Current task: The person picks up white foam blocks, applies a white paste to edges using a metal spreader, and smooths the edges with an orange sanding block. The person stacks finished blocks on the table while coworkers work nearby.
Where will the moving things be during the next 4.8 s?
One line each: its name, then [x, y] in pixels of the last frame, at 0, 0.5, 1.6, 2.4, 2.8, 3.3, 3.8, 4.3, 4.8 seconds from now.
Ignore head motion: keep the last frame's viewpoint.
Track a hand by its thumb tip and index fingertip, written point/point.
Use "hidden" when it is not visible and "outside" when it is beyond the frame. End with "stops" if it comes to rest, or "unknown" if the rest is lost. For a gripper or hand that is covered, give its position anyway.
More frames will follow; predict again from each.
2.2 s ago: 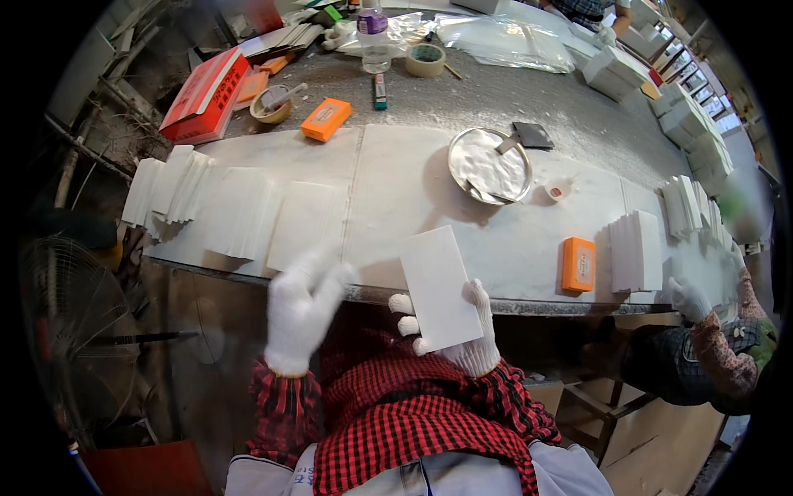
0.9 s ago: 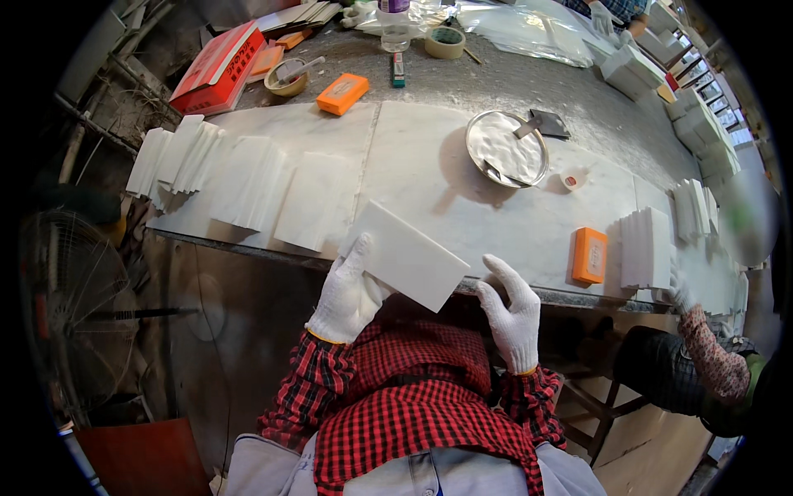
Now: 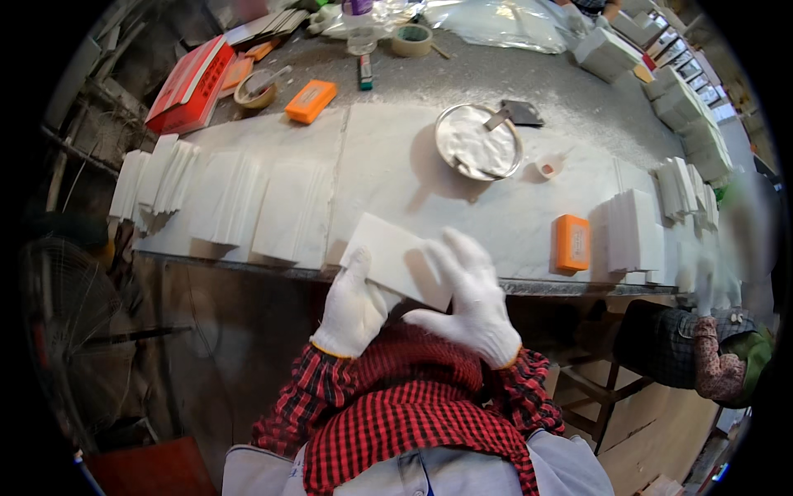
white rectangular tile: [396, 259] [656, 233] [689, 253] [676, 237] [679, 233] [671, 213] [645, 230] stops
white rectangular tile: [290, 210] [290, 210] [290, 210] [290, 210] [290, 210] [290, 210] [290, 210] [281, 210] [339, 241]
left hand: [354, 248]/[380, 233] [287, 242]/[255, 197] [609, 238]/[586, 214] [619, 188]/[610, 188] [619, 206]/[608, 186] [577, 235]/[575, 221] [290, 232]/[253, 202] [304, 244]/[251, 204] [339, 286]/[304, 233]
right hand: [421, 304]/[435, 245] [629, 248]/[654, 234] [654, 275]/[664, 267] [641, 270]/[651, 262] [639, 267]/[659, 257] [627, 241]/[650, 230] [637, 246]/[657, 230] [395, 289]/[404, 254] [378, 208]/[356, 217]

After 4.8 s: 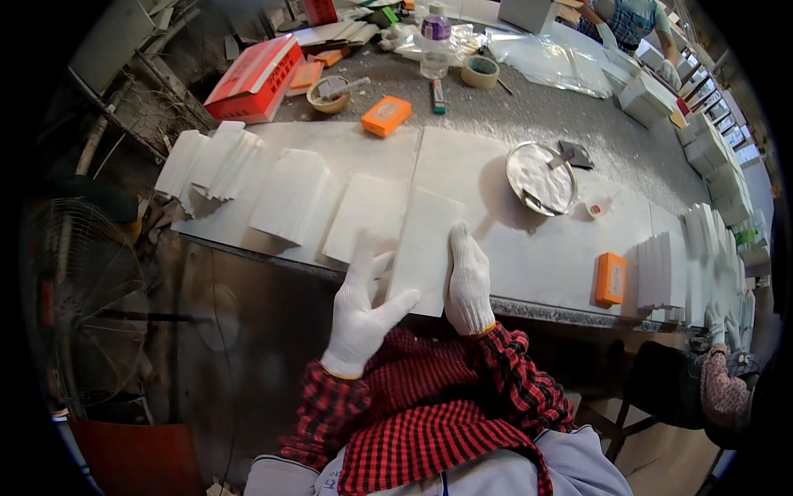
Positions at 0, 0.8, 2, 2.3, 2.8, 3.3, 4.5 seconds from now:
white rectangular tile: [425, 252] [423, 254] [501, 279] [646, 273] [672, 268] stops
white rectangular tile: [365, 216] [365, 216] [365, 216] [355, 211] [401, 206] [438, 227] [431, 230]
left hand: [414, 295]/[382, 240] [409, 286]/[402, 250] [372, 246]/[340, 203] [359, 247]/[321, 206] [416, 259]/[401, 208] [434, 265]/[417, 216] [425, 259]/[408, 215]
right hand: [458, 226]/[433, 232] [431, 283]/[443, 240] [541, 270]/[470, 260] [622, 286]/[648, 256] [657, 264]/[682, 255] [573, 270]/[589, 239] [453, 292]/[479, 239]

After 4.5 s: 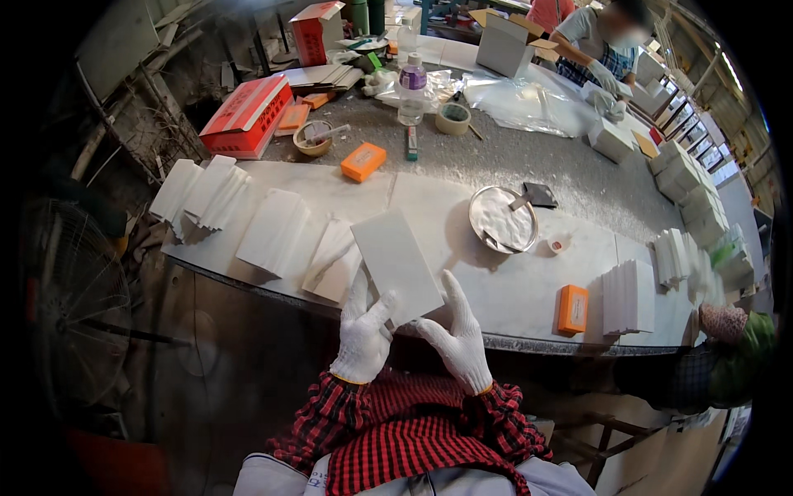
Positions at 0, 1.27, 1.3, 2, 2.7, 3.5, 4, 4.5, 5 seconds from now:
white rectangular tile: [398, 267] [459, 288] [459, 288] [455, 277] [457, 289] [461, 285] [468, 296] [455, 295] [455, 296]
dark metal blade: [489, 237] [489, 237] [489, 237] [489, 237] [489, 237] [489, 237] [501, 232] [506, 241] [514, 243]
silver metal blade: [509, 247] [509, 247] [509, 247] [509, 247] [514, 237] [523, 235] stops
left hand: [392, 292]/[379, 253] [400, 264]/[393, 244] [408, 271]/[399, 247] [427, 267]/[417, 257] [435, 297]/[435, 268] [457, 302]/[457, 278] [466, 295]/[465, 276] stops
right hand: [418, 322]/[443, 276] [490, 290]/[483, 304] [489, 290]/[482, 304] [526, 263]/[541, 248] [526, 238]/[527, 232] [542, 239]/[552, 233] [515, 235]/[517, 226] [527, 246]/[523, 242] [534, 247]/[529, 243]

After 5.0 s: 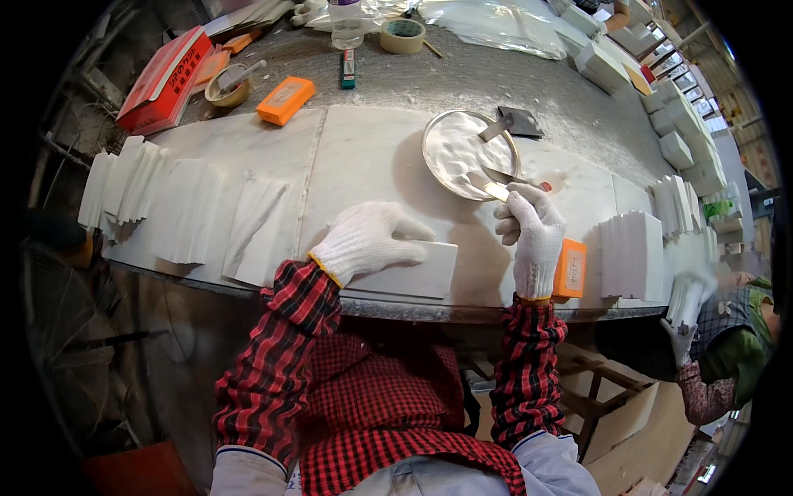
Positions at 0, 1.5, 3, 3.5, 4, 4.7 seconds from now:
white rectangular tile: [406, 272] [410, 270] [419, 272] [419, 273] [422, 270] [425, 269]
dark metal blade: [489, 187] [462, 236] [461, 242] [461, 246] [489, 169] [477, 183]
small orange box: [570, 268] [570, 268] [570, 268] [570, 268] [570, 268] [547, 275]
left hand: [419, 259]/[421, 241] [421, 258]/[424, 234] [417, 262]/[419, 235] [418, 263]/[420, 235] [418, 265]/[425, 232] [412, 265]/[424, 225]
right hand: [517, 193]/[510, 186] [494, 237]/[485, 231] [492, 244]/[486, 235] [495, 248]/[488, 239] [511, 189]/[507, 178] [557, 202]/[573, 188]

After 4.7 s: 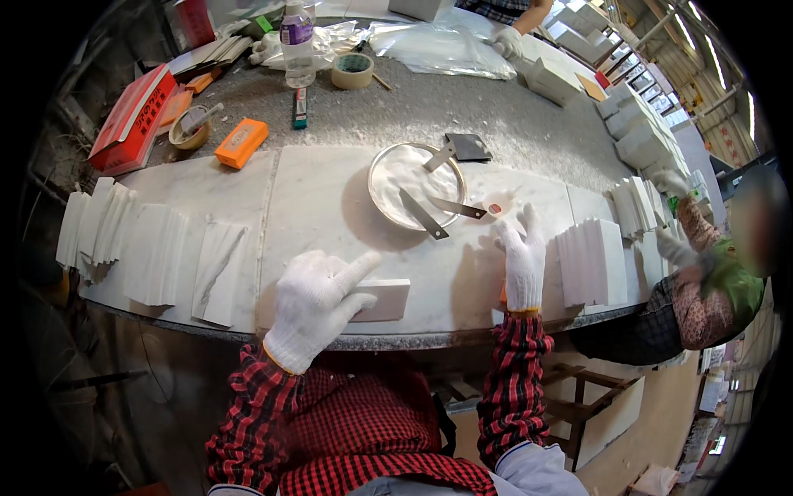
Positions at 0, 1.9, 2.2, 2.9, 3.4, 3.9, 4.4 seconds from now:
white rectangular tile: [378, 300] [378, 301] [378, 302] [377, 303] [378, 301] [361, 293] [358, 293]
small plastic glue bottle: [499, 206] [439, 300] [439, 300] [437, 300] [458, 293] [517, 205] [506, 212]
small orange box: [504, 293] [526, 278] stops
right hand: [508, 221]/[525, 204] [454, 289]/[449, 302] [454, 290]/[448, 300] [448, 289]/[444, 300] [475, 283]/[459, 283] [512, 206]/[515, 199] [527, 228]/[545, 211]

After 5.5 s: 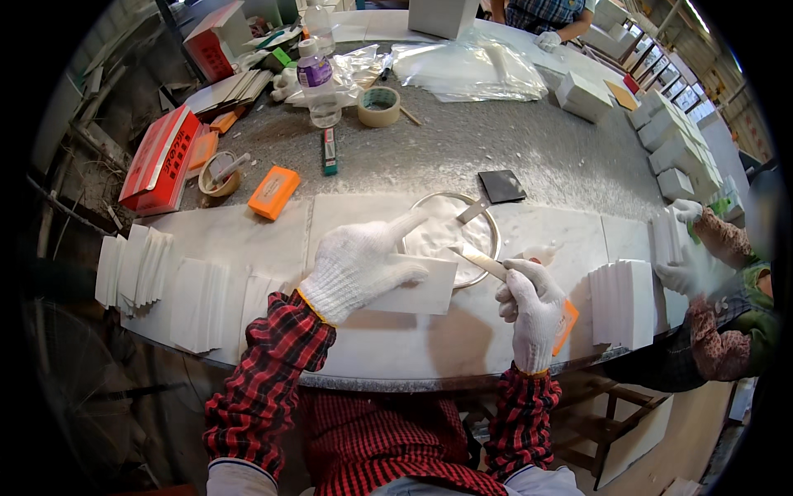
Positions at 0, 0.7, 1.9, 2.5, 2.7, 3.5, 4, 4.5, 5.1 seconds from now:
white rectangular tile: [409, 288] [443, 259] [389, 345] [386, 353] [386, 353] [378, 350] stops
dark metal blade: [481, 260] [488, 251] [440, 331] [400, 361] [391, 390] [406, 325] [400, 322] [398, 324] [408, 317]
left hand: [419, 276]/[419, 213] [440, 252]/[467, 198] [386, 329]/[361, 290] [382, 357]/[373, 332] [384, 371]/[387, 366] [388, 377]/[366, 336] stops
right hand: [513, 271]/[505, 264] [512, 271]/[510, 255] [465, 347]/[461, 335] [427, 374]/[423, 360] [406, 395]/[402, 384] [418, 336]/[424, 316] [413, 337]/[415, 309] [413, 341]/[412, 311] [420, 335]/[424, 311]

